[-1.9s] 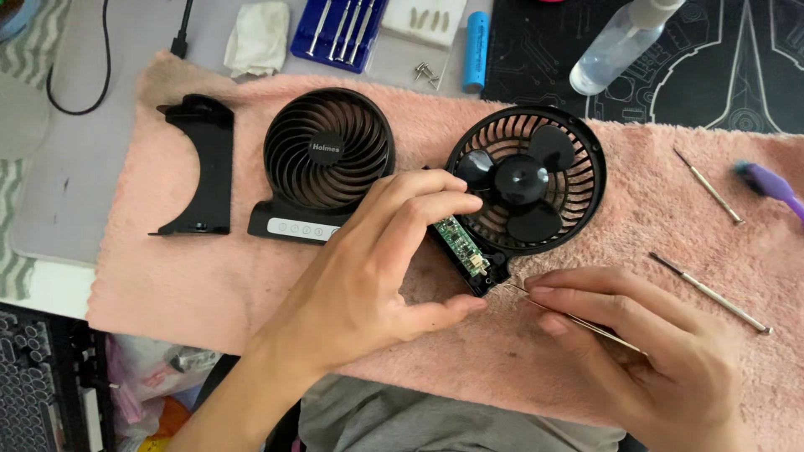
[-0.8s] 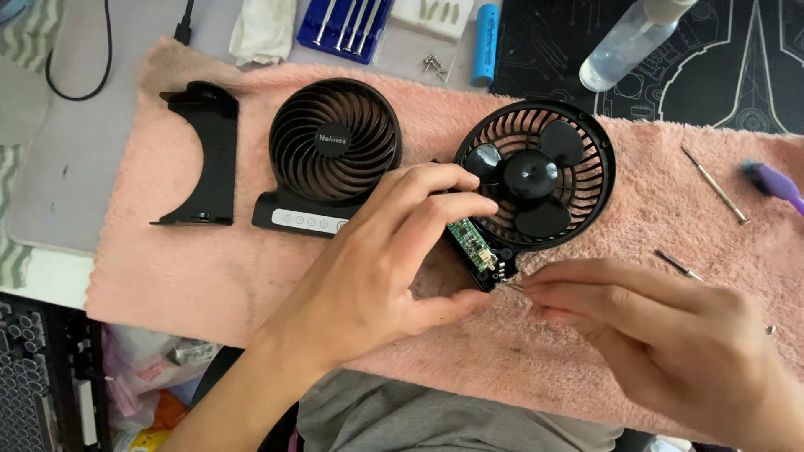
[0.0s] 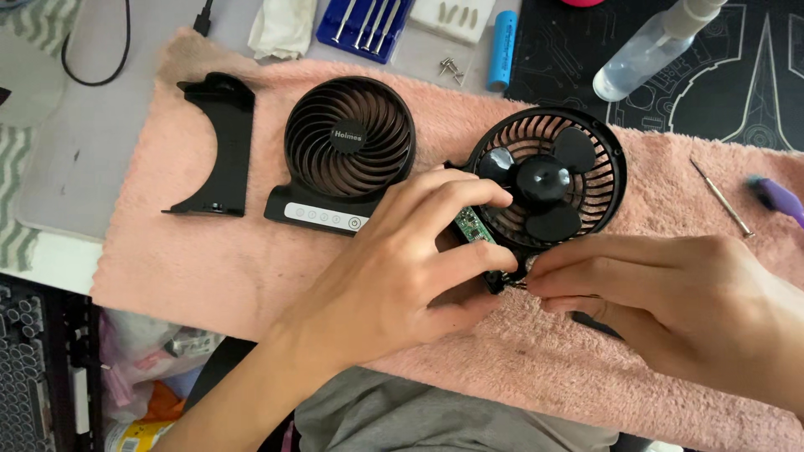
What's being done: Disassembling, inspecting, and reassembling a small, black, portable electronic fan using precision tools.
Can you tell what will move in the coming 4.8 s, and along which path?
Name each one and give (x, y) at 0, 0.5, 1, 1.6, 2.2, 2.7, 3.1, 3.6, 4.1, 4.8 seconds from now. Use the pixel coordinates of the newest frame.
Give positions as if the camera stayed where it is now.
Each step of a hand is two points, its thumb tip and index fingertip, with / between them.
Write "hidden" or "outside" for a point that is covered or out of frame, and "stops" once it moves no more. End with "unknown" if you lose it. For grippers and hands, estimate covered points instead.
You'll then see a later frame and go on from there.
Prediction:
metal tweezers: (534, 288) (527, 289) (523, 292) (555, 260) (578, 288) (601, 309) (589, 298) (567, 286) (521, 278) hidden
left hand: (500, 294)/(502, 265) (496, 294)/(508, 251) (490, 295)/(503, 253) (498, 299)/(489, 258) (495, 294)/(492, 253) (497, 294)/(504, 223) (500, 292)/(506, 218) (500, 291)/(506, 222) (495, 291)/(506, 221) (507, 294)/(501, 230)
right hand: (574, 308)/(538, 295) (572, 314)/(537, 298) (580, 307)/(543, 305) (547, 283)/(515, 275) (583, 301)/(549, 285) (575, 320)/(571, 290) (568, 306)/(558, 300) (556, 287)/(543, 287) (548, 283)/(532, 285) (561, 272)/(535, 283)

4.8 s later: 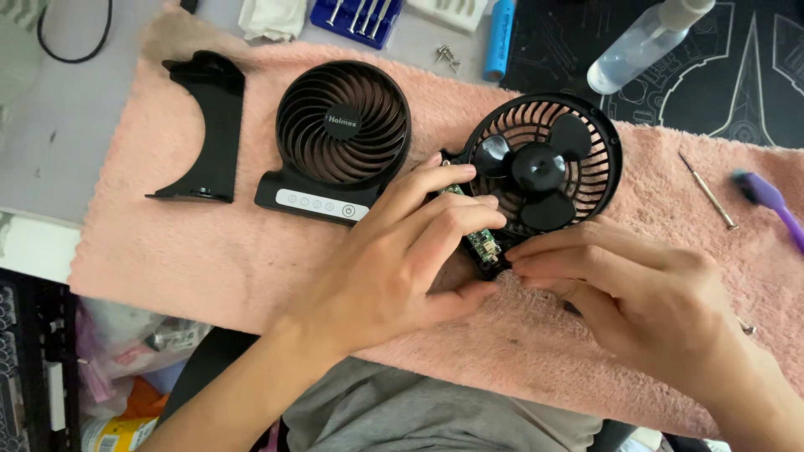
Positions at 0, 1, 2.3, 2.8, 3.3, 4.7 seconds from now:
black fan front grille with button panel: (338, 138) (338, 138) (338, 138) (338, 138) (342, 139) (542, 196)
black fan rear housing with blades and circuit board: (533, 177) (533, 177) (533, 177) (533, 177) (525, 174) (576, 191)
left hand: (501, 285)/(497, 221) (264, 121)/(273, 104) (314, 242)/(259, 79) (386, 236)/(284, 41) (314, 240)/outside (510, 315)/(571, 29)
right hand: (555, 264)/(529, 275) (670, 288)/(671, 282) (600, 351)/(601, 329) (575, 332)/(709, 184) (496, 281)/(601, 70) (690, 317)/(759, 190)

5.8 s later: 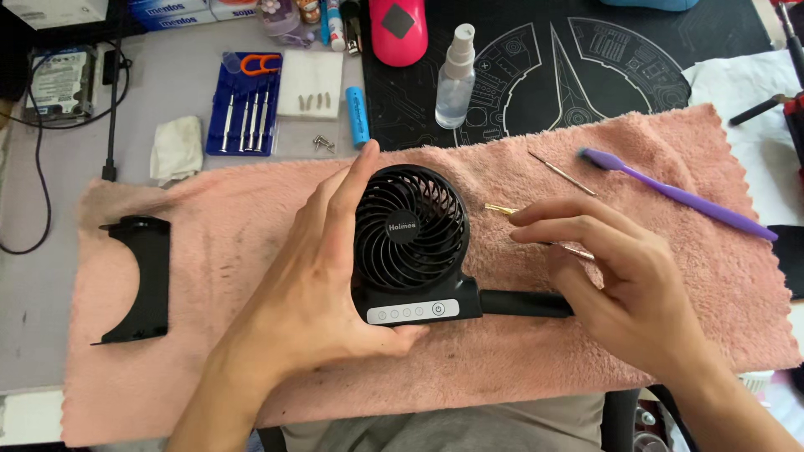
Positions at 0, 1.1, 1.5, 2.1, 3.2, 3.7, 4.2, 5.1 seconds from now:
black fan front grille with button panel: (408, 242) (424, 241) (418, 243) (412, 248) (348, 271) (341, 273) (360, 270) (402, 249)
black fan rear housing with blades and circuit board: (415, 239) (431, 238) (420, 239) (414, 243) (393, 253) (378, 255) (369, 260) (404, 237)
black curved fan stand bracket: (151, 280) (151, 280) (151, 280) (151, 280) (151, 280) (151, 280) (151, 280) (118, 287)
left hand: (421, 335)/(369, 148) (417, 336)/(409, 157) (399, 315)/(321, 166) (371, 257)/(349, 211) (318, 228)/(374, 244) (316, 225)/(395, 251) (315, 239)/(346, 211) (160, 308)/(92, 293)
right hand: (558, 254)/(517, 243) (582, 270)/(541, 256) (548, 283)/(530, 270) (460, 239)/(459, 263) (397, 295)/(381, 205) (404, 318)/(379, 188) (427, 283)/(395, 182) (437, 235)/(423, 181)

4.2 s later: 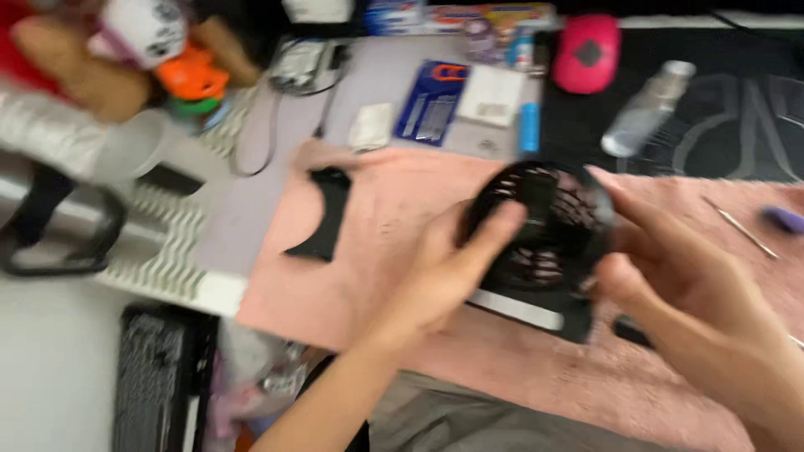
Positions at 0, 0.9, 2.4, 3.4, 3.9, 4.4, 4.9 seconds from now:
black curved fan stand bracket: (330, 215) (327, 214) (689, 336) (537, 344) (530, 349) (542, 354) (504, 394)
left hand: (515, 206)/(524, 198) (344, 238)/(302, 213) outside/(613, 335) (470, 319)/(471, 285) (464, 342)/(473, 298) (472, 350)/(469, 294) (540, 428)/(539, 344)
right hand: (606, 268)/(590, 179) (585, 248)/(582, 197) (618, 401)/(657, 325) (588, 393)/(602, 291) (585, 400)/(598, 324) (580, 393)/(599, 328) outside/(550, 377)

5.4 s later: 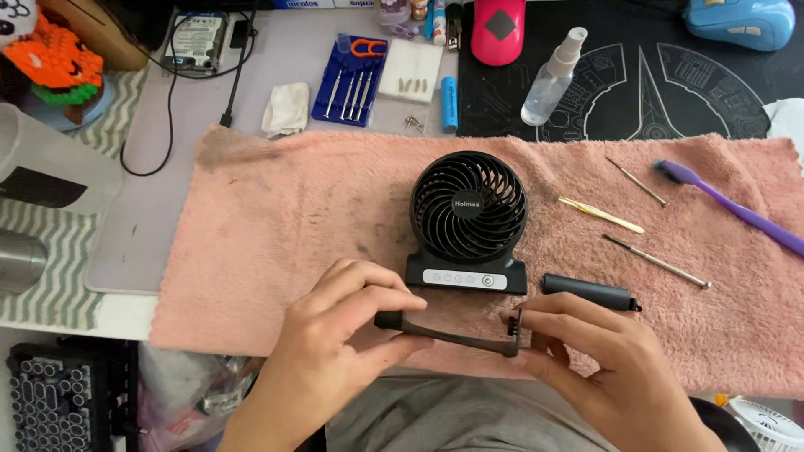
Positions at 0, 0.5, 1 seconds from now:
black curved fan stand bracket: (452, 338) (547, 437) (553, 418)
left hand: (430, 339)/(422, 307) (456, 231)/(418, 165) (480, 232)/(449, 190)
right hand: (517, 361)/(517, 325) (597, 432)/(570, 417) (645, 407)/(610, 398)

